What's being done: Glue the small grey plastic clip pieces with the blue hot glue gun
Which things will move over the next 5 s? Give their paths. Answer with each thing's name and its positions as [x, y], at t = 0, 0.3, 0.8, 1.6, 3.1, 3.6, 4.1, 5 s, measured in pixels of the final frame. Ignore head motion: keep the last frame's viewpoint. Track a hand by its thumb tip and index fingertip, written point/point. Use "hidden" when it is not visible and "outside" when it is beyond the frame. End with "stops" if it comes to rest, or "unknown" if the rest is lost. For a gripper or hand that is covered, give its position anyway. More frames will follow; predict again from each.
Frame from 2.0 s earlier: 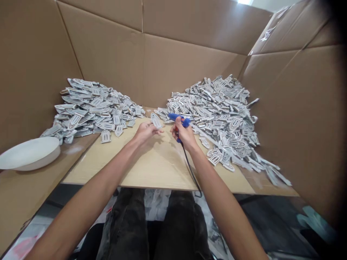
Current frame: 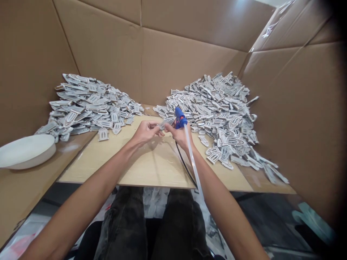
blue hot glue gun: [181, 117] [178, 119] [177, 118] [174, 122] [175, 123] [172, 125] [171, 125] [167, 126]
small grey plastic clip piece: [162, 126] [162, 127] [159, 124] [155, 121] [153, 126] stops
left hand: [167, 126]/[166, 128] [168, 127]/[164, 130] [167, 125]/[162, 125] [164, 123]/[159, 120] [154, 122]/[150, 122] [156, 123]/[153, 123] [157, 123]/[152, 123] [155, 123]/[150, 123]
right hand: [163, 122]/[174, 125] [162, 123]/[173, 126] [168, 119]/[168, 125] [167, 121]/[169, 135] [169, 120]/[173, 134] [165, 123]/[172, 136] [164, 123]/[172, 136] [158, 126]/[168, 136]

